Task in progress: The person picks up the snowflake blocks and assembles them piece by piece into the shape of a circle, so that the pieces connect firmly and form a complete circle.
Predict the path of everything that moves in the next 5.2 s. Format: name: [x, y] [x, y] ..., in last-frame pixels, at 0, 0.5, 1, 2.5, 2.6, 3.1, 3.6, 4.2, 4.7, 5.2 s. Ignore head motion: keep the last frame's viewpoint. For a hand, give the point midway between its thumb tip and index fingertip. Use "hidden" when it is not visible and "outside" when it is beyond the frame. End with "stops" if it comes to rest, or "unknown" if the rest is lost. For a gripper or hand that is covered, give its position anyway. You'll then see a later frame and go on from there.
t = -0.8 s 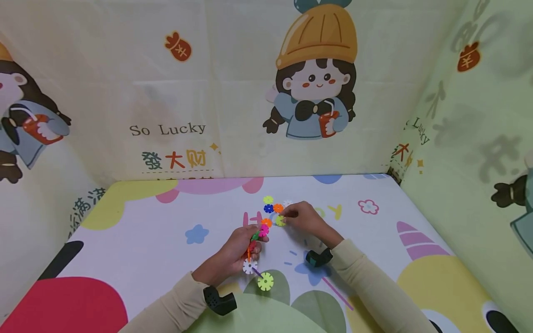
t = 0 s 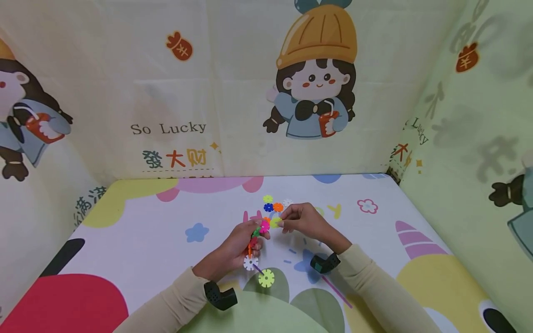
yellow-green snowflake block: [276, 222] [274, 227] [271, 228] [261, 227] [260, 227] [259, 227] [260, 228] [262, 228] [263, 230] [261, 233]
white snowflake block: hidden hidden [297, 207] [297, 207] [297, 207] [297, 209] [291, 209] [278, 218] [273, 222] [270, 226]
right hand: [280, 225] [276, 230] [273, 232] [300, 207] [299, 207] [300, 209] [296, 209] [279, 217] [272, 221] [270, 225]

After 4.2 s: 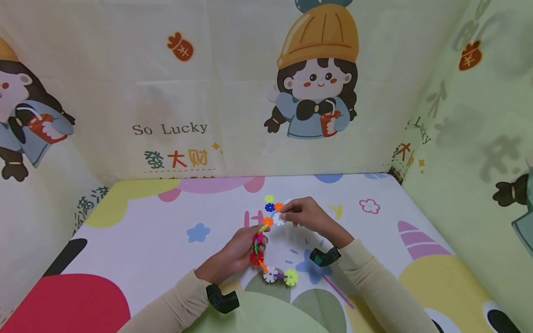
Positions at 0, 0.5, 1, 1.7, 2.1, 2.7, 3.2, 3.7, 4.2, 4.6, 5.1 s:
yellow-green snowflake block: [263, 228] [265, 230] [263, 233] [261, 231] [260, 232] [256, 232] stops
white snowflake block: [279, 218] [274, 222] [271, 226] [267, 222] [265, 222] [262, 223] stops
white snowflake block: [289, 203] [289, 203] [289, 203] [289, 203] [289, 203] [289, 203] [289, 203] [290, 204] [290, 208] [287, 208] [278, 213]
left hand: [265, 230] [266, 231] [266, 231] [263, 225] [261, 224] [259, 222] stops
right hand: [280, 217] [274, 221] [271, 225] [281, 207] [292, 204] [294, 199] [289, 203] [289, 207] [291, 208] [289, 209] [281, 212]

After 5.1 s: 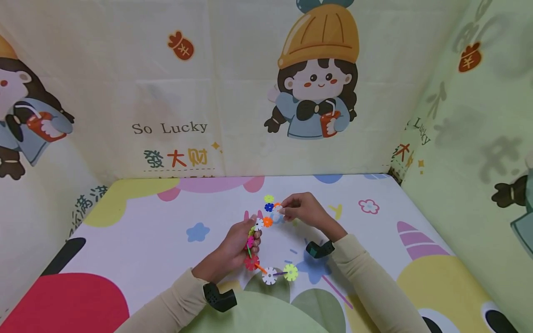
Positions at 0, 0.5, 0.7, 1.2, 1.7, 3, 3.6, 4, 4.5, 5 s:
white snowflake block: [258, 224] [259, 225] [259, 225] [258, 229] [261, 230] [251, 232] stops
white snowflake block: [278, 213] [271, 219] [270, 220] [266, 225] [267, 225] hidden hidden hidden hidden hidden
orange snowflake block: [277, 205] [277, 205] [277, 205] [277, 205] [277, 205] [277, 205] [279, 207] [280, 210] [279, 212] [272, 216]
right hand: [280, 212] [272, 222] [272, 224] [268, 228] [271, 227] [283, 204] [279, 208] [283, 209] [282, 211] [275, 215]

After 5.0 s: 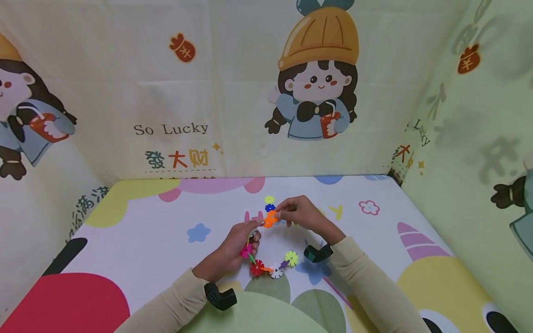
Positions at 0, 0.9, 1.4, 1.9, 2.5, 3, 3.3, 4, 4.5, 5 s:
orange snowflake block: [272, 216] [267, 225] [266, 226] [260, 223] [257, 222] [254, 222] [255, 222] stops
left hand: [262, 226] [260, 231] [261, 229] [257, 225] [252, 224] [250, 224] [252, 223] stops
right hand: [276, 216] [269, 225] [269, 223] [272, 220] [266, 225] [270, 227] [272, 223] [273, 221] [271, 223] [270, 227]

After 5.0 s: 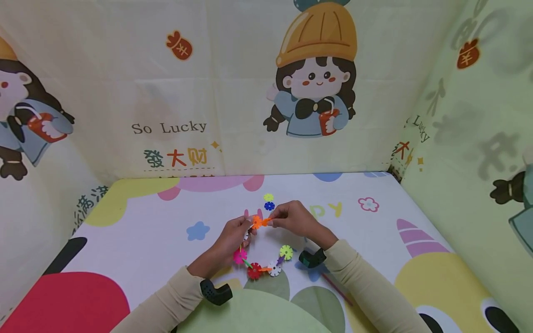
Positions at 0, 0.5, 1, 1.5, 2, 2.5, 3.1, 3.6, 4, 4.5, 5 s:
multicolored snowflake block chain: [254, 271] [256, 272] [258, 272] [258, 275] [261, 273] [264, 274] [264, 277] [265, 276] [267, 271] stops
yellow-green snowflake block: hidden [242, 249] [243, 250] [240, 252] [241, 252] [242, 259] [242, 261] [242, 260] [243, 258] stops
white snowflake block: [247, 237] [246, 238] [246, 239] [243, 242] [240, 242] [240, 249] stops
orange snowflake block: [257, 222] [256, 223] [256, 223] [253, 229] [247, 226] [247, 230] stops
orange snowflake block: [266, 222] [264, 224] [264, 222] [262, 225] [253, 221] stops
blue snowflake block: [269, 205] [269, 205] [269, 205] [269, 205] [269, 205] [268, 205] [269, 205] [273, 202] [273, 210] [267, 214] [263, 217]
right hand: [269, 225] [267, 228] [266, 226] [277, 209] [274, 203] [269, 205] [268, 207] [272, 207] [273, 209] [267, 213] [262, 214]

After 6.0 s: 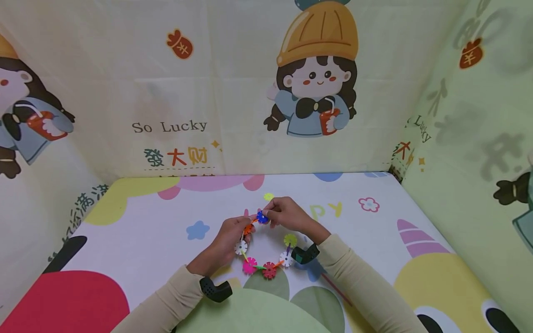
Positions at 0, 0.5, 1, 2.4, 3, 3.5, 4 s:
yellow-green snowflake block: [268, 196] [268, 196] [268, 196] [267, 197] [270, 198] [276, 201] [285, 200]
right hand: [262, 215] [262, 217] [262, 219] [267, 195] [268, 200] [275, 199] [283, 199]

